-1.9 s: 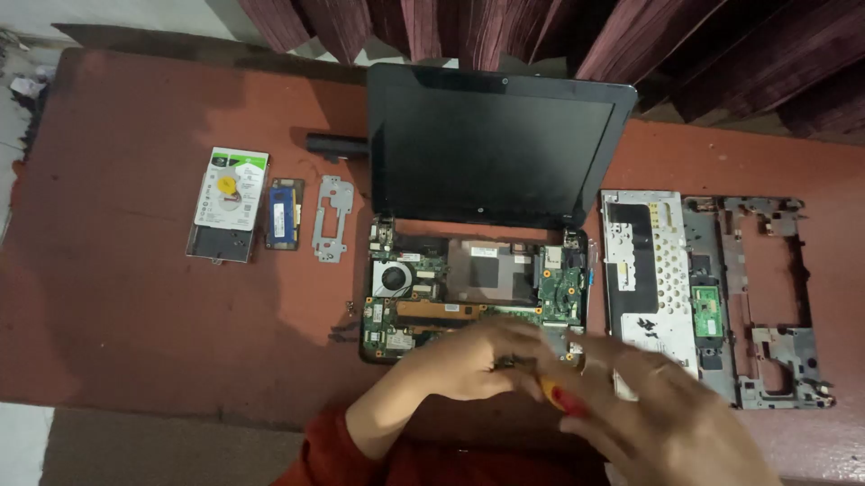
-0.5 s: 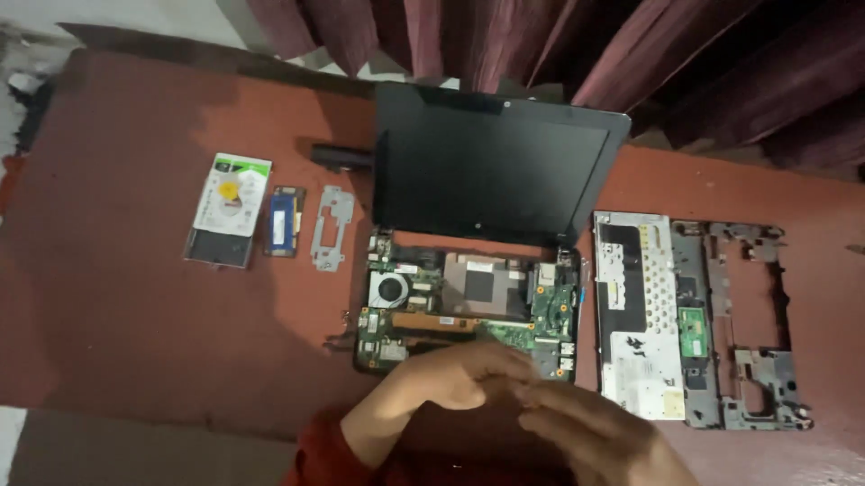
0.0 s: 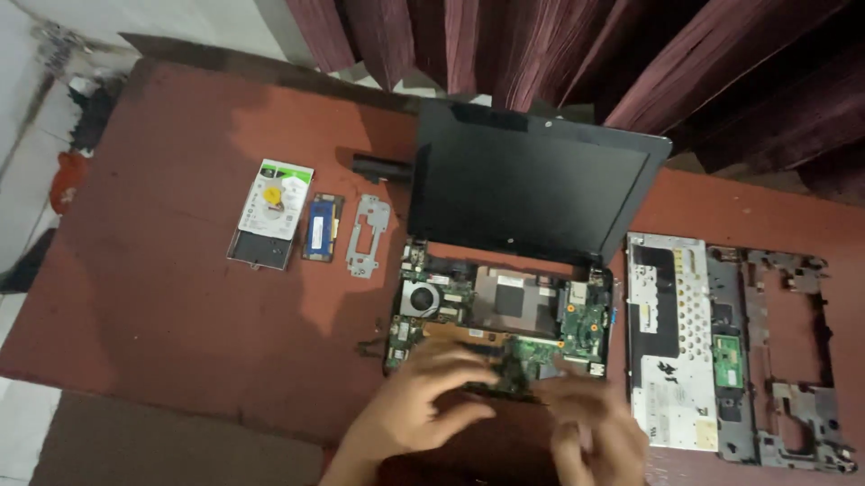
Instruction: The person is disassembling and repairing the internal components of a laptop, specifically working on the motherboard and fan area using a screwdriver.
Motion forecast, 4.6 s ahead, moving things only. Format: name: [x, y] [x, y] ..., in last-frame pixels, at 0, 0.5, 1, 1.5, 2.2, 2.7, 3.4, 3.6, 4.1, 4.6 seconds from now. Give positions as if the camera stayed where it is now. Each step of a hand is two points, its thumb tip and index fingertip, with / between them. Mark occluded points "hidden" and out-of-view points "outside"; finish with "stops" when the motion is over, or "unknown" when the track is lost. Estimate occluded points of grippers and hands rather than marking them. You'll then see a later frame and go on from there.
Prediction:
yellow screwdriver with red cap: hidden [556, 335] [531, 318] [543, 316] [569, 383] [600, 416] [587, 444] [573, 443] [576, 372] [470, 228]
tiny dark screw: hidden hidden hidden hidden [439, 346] [487, 403] [475, 408] [465, 405] hidden hidden
left hand: [492, 412]/[497, 383] [358, 318]/[364, 303] [357, 313]/[366, 312] [362, 315]/[364, 312] [433, 339]/[417, 346] [484, 399]/[444, 404] [478, 404]/[438, 408] [469, 400]/[430, 402] [412, 346]/[392, 323] [386, 280]/[394, 262]
right hand: [563, 411]/[544, 413] [545, 327]/[548, 316] [521, 321]/[516, 305] [532, 324]/[571, 267] [548, 384]/[544, 372] [632, 442]/[627, 400] [642, 476]/[625, 429] [610, 463]/[599, 435] [587, 384]/[607, 366] [461, 238]/[493, 210]

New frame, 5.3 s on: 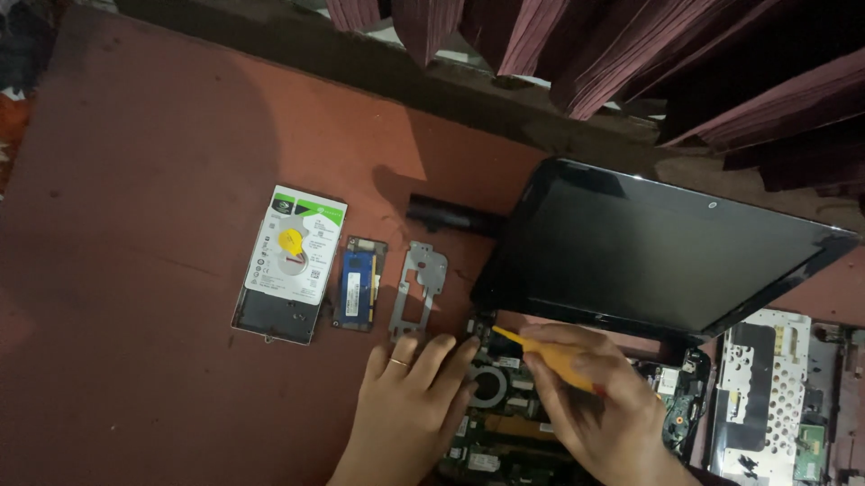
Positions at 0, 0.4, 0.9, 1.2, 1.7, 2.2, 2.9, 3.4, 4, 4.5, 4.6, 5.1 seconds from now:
yellow screwdriver with red cap: [551, 355] [511, 342] [539, 361] [535, 380] [543, 362] [520, 356] [533, 361] [685, 408] [702, 419] [713, 466] outside outside
tiny dark screw: hidden hidden hidden hidden hidden hidden hidden hidden hidden [429, 429] [447, 460] outside
left hand: [472, 383]/[475, 344] [463, 376]/[469, 340] [537, 374]/[530, 347] [514, 357]/[525, 353] [523, 358]/[531, 340] [523, 352]/[525, 337] [475, 379]/[466, 327] [418, 414]/[429, 408] [418, 401]/[420, 406] [427, 435]/[417, 442] [444, 462]/[428, 476] outside
right hand: [529, 374]/[569, 360] [553, 389]/[502, 332] [490, 389]/[584, 384] [575, 428]/[523, 380] [538, 411]/[554, 316] [564, 390]/[532, 372] [527, 383]/[559, 369] [683, 425]/[761, 422] [695, 441]/[769, 432] [712, 480]/[800, 476] outside outside

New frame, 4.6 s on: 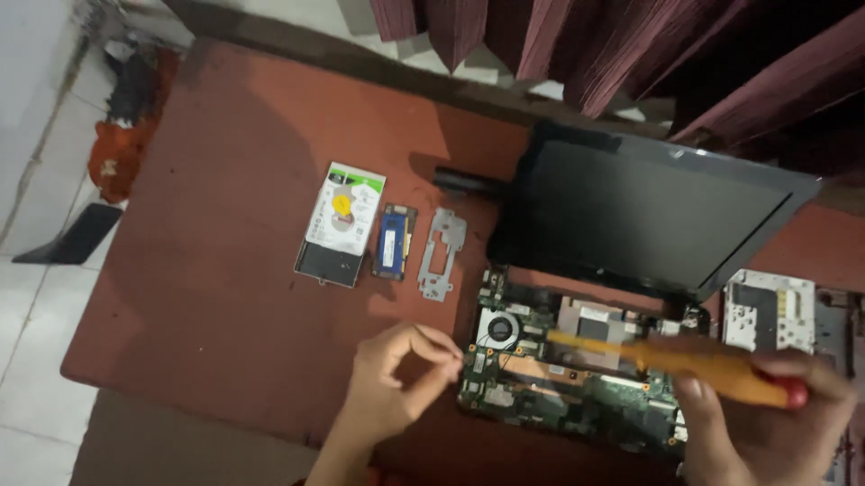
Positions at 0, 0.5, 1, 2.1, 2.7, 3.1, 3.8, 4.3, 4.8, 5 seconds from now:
yellow screwdriver with red cap: [672, 362] [667, 467] outside [856, 345] [804, 343] [764, 334] [813, 351] [835, 337] [812, 334] [823, 341]
tiny dark screw: [459, 359] outside outside hidden hidden hidden hidden hidden hidden hidden
left hand: [457, 362]/[444, 369] outside [736, 471]/[749, 474] [664, 357]/[684, 321] [664, 364]/[655, 337] [649, 376]/[636, 368] [780, 359]/[801, 329] [767, 336]/[828, 313] [773, 331]/[813, 342] [793, 360]/[834, 303]
right hand: [685, 368]/[755, 358] [715, 452]/[692, 433] outside/[807, 482] [832, 353]/outside [791, 351]/[832, 350] [763, 350]/[757, 329] [780, 318]/[838, 379] [816, 334]/[854, 334] [844, 359]/[826, 319] [810, 312]/[845, 345]

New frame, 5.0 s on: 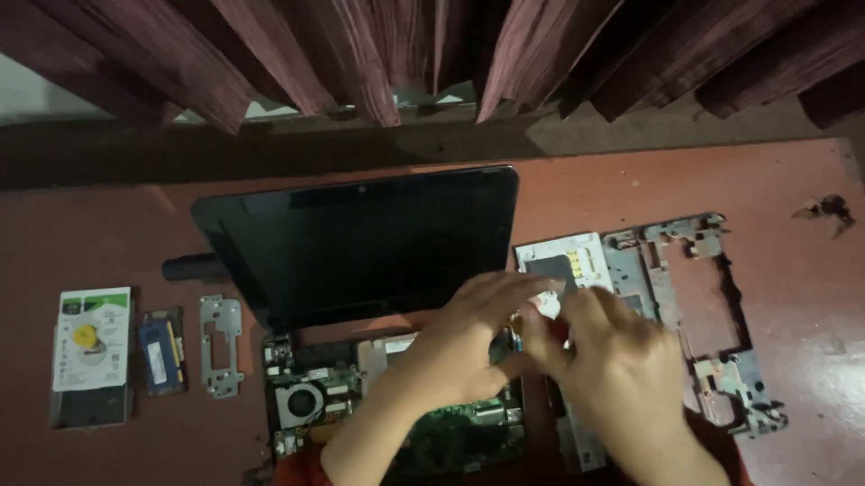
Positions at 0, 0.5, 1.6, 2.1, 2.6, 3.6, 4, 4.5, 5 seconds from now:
yellow screwdriver with red cap: [554, 331] [539, 342] [513, 331] [477, 424] [352, 459] [391, 475] outside [509, 468] [539, 403]
left hand: [538, 357]/[559, 286] [510, 332]/[555, 328] [450, 351]/[456, 323] [206, 483]/[206, 456] [201, 470]/[215, 482] outside outside outside [414, 472]/[398, 373]
right hand: [526, 311]/[576, 327] [555, 351]/[540, 321] [523, 347]/[523, 334] [456, 435]/[489, 365] [347, 484]/[329, 416] [385, 470]/[431, 423] outside unknown

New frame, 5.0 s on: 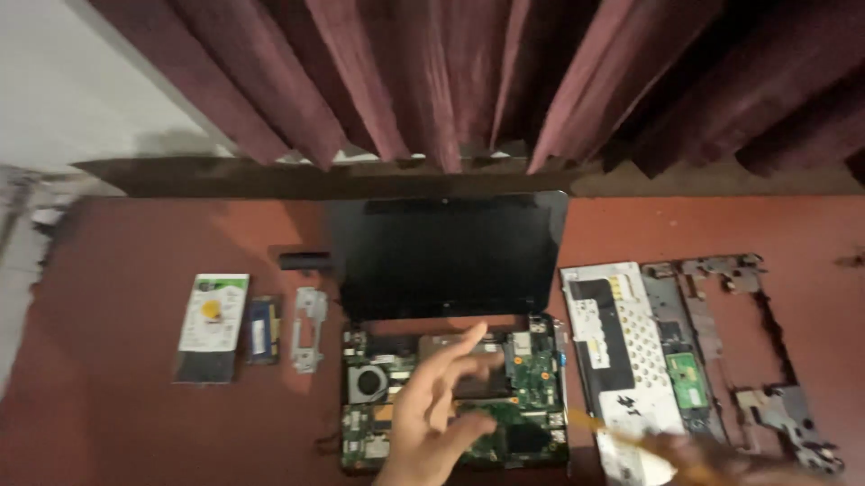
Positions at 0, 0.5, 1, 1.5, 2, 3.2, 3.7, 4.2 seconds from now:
yellow screwdriver with red cap: [586, 373] [613, 316] [586, 313] [576, 317] [576, 317] [558, 317] [562, 307] [550, 315]
left hand: [487, 401]/[474, 335] [521, 358]/[523, 332] [519, 355]/[523, 331] [516, 355]/[522, 331] [517, 357]/[523, 331] [558, 329]/[564, 312] [555, 316]/[568, 268] [570, 325]/[573, 309]

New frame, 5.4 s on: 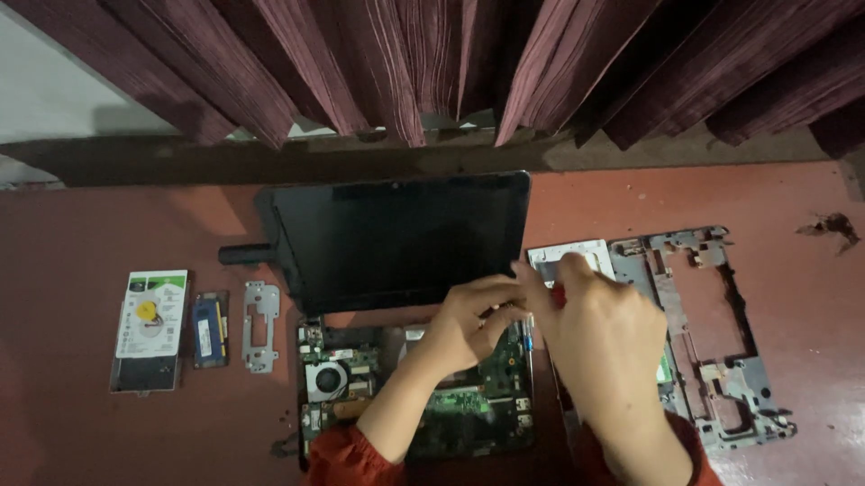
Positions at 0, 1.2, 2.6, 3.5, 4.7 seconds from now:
yellow screwdriver with red cap: [554, 293] [488, 366] [446, 411] [498, 399] [460, 453]
tiny dark screw: hidden hidden [275, 439] [371, 398] [353, 400]
left hand: [524, 306]/[537, 304] [221, 459]/[226, 434] [274, 446]/[245, 432] [359, 399]/[350, 372] [215, 420]/[212, 394]
right hand: [518, 272]/[573, 304] [464, 354]/[473, 349] [491, 429]/[488, 410] [520, 386]/[498, 383] outside/[504, 464]

